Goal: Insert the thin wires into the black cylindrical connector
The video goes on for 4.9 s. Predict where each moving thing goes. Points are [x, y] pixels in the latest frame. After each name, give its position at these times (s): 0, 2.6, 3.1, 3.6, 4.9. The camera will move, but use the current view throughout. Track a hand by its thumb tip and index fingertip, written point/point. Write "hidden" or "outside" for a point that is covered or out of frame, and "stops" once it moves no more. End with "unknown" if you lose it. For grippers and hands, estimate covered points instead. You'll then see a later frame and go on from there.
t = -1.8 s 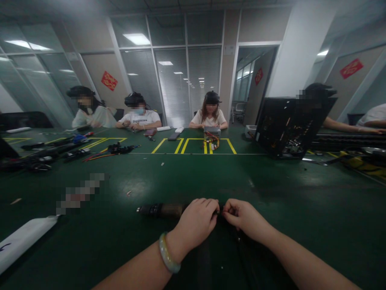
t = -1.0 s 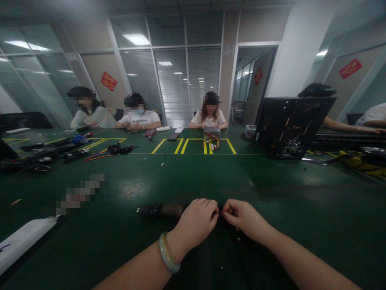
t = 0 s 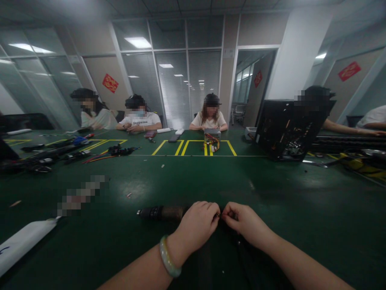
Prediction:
black and brown cylindrical tool with cable: hidden hidden hidden [267, 206] [180, 223]
left hand: [217, 218]/[219, 217] [231, 237]/[234, 217] [232, 235]/[236, 217] [235, 234]/[240, 206] [223, 224]/[213, 215]

